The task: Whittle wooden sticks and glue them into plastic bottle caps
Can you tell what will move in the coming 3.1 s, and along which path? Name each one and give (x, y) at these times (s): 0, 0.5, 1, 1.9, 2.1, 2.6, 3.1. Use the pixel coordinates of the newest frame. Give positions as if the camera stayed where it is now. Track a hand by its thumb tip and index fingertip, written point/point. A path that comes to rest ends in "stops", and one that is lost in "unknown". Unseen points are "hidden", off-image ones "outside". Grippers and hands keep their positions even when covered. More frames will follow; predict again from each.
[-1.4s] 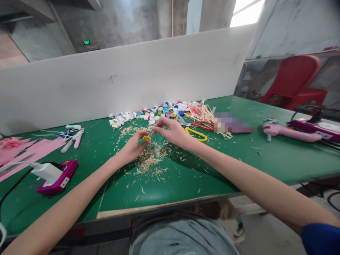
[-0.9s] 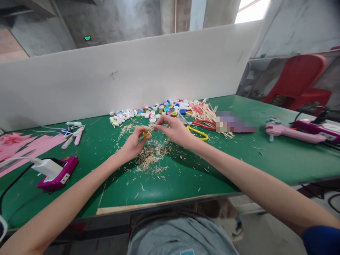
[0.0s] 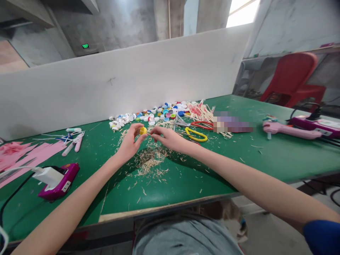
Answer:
yellow bottle cap: (143, 131) (147, 139) (148, 140) (150, 143) (150, 143) (151, 145) (150, 146)
short wooden stick: (149, 135) (150, 140) (151, 141) (153, 144) stops
left hand: (146, 134)/(144, 126) (148, 145)/(150, 137) (150, 145)/(151, 138) (150, 147)/(154, 139) (151, 148)/(155, 139) stops
right hand: (152, 135)/(152, 136) (151, 143)/(151, 145) (154, 144)/(152, 147) (158, 144)/(157, 149) (158, 144)/(157, 150) (156, 142)/(155, 148) (155, 142)/(158, 144)

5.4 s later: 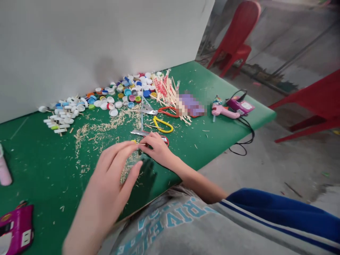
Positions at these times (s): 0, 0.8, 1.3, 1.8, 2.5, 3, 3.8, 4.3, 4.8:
short wooden stick: (141, 145) (120, 160) (123, 154) (120, 152) (115, 153) (118, 153) (119, 153) stops
scissors with red and yellow handles: (160, 118) (160, 118) (160, 117) (168, 128) (150, 161) (147, 159) stops
right hand: (137, 146)/(140, 146) (166, 118)/(166, 109) (163, 122)/(165, 111) (161, 137)/(165, 133) (143, 176)/(146, 157) (140, 174)/(142, 157) (140, 173)/(141, 157) (138, 171)/(147, 161) (140, 167)/(146, 160)

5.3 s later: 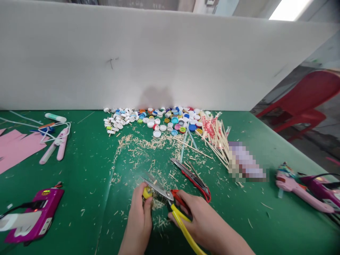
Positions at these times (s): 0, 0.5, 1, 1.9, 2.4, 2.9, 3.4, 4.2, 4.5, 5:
yellow bottle cap: (147, 193) hidden hidden hidden hidden (154, 189) (154, 193) (156, 207) (159, 215) (162, 214)
scissors with red and yellow handles: (177, 207) (181, 197) (181, 198) (179, 198) (180, 197) (182, 199) (186, 213) (188, 222) (192, 222) (193, 226)
left hand: (146, 195)/(146, 184) (153, 190)/(149, 174) (173, 187)/(161, 182) (168, 179)/(158, 179) (168, 180)/(158, 178) (153, 195)/(141, 177) (156, 194)/(160, 189) (153, 197)/(163, 201) (157, 200)/(167, 209) (164, 205)/(164, 221)
right hand: (169, 213)/(177, 210) (180, 202)/(181, 188) (178, 205)/(182, 194) (176, 205)/(183, 194) (176, 203)/(183, 189) (178, 207)/(183, 188) (181, 234)/(185, 214) (182, 226)/(192, 225) (194, 229)/(195, 225) (184, 233)/(188, 215)

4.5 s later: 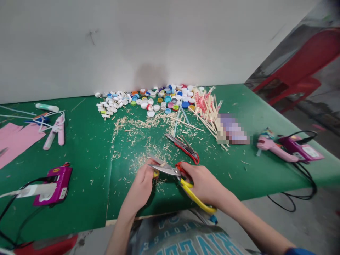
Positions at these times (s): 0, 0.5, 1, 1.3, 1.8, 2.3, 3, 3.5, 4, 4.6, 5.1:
yellow bottle cap: (156, 174) (158, 174) (161, 177) (163, 184) (165, 175) (169, 181) (165, 165) (165, 170) (165, 169) (163, 168) (159, 169)
scissors with red and yellow handles: (183, 178) (184, 179) (186, 182) (190, 185) (190, 178) (192, 179) (188, 169) (186, 175) (187, 176) (187, 177) (185, 180)
left hand: (153, 164)/(162, 170) (159, 167)/(160, 178) (165, 171)/(163, 184) (168, 177)/(170, 182) (164, 176)/(168, 172) (163, 175)/(171, 179) (152, 162)/(162, 161) (159, 160)/(167, 168) (160, 161)/(166, 164) (158, 154)/(164, 171) (156, 155)/(163, 174)
right hand: (185, 182)/(185, 179) (177, 185)/(180, 173) (189, 181)/(184, 177) (193, 185)/(189, 182) (183, 182)/(184, 173) (192, 181)/(190, 178) (187, 171)/(185, 164) (182, 188)/(184, 182) unknown

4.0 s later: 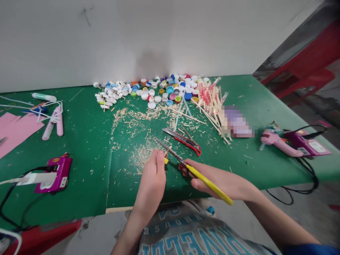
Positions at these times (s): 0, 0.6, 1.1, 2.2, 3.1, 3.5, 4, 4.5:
scissors with red and yellow handles: (188, 168) (188, 169) (186, 171) (183, 168) (180, 157) (174, 151) stops
left hand: (160, 152)/(167, 156) (158, 145)/(165, 163) (157, 146)/(163, 166) unknown

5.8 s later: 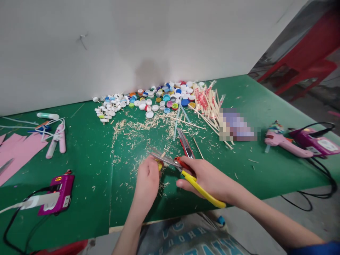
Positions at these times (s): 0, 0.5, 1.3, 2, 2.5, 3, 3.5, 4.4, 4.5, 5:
yellow bottle cap: (160, 166) (159, 165) (161, 157) (148, 159) (152, 160) (147, 155) (152, 156) (149, 162) stops
short wooden stick: (163, 155) (164, 153) (164, 150) (152, 153) (156, 156) (152, 150) (154, 154) (156, 158) (156, 159) (157, 161)
scissors with red and yellow handles: (185, 172) (185, 166) (185, 164) (189, 150) (185, 148) (168, 146) (174, 144) stops
left hand: (152, 157)/(159, 167) (133, 153)/(145, 151) (158, 157)/(159, 152) (146, 156)/(151, 156) (152, 159)/(154, 158) (148, 158)/(147, 149) (153, 160)/(151, 148) (153, 165)/(149, 155) (153, 165)/(148, 155) (150, 163)/(147, 155)
right hand: (174, 181)/(185, 174) (177, 169)/(185, 163) (174, 171)/(185, 166) (184, 156)/(190, 149) (182, 153)/(188, 143) (163, 147)/(160, 139) (156, 153)/(162, 155) (160, 154)/(163, 159) (161, 155)/(161, 158) (161, 158)/(159, 164)

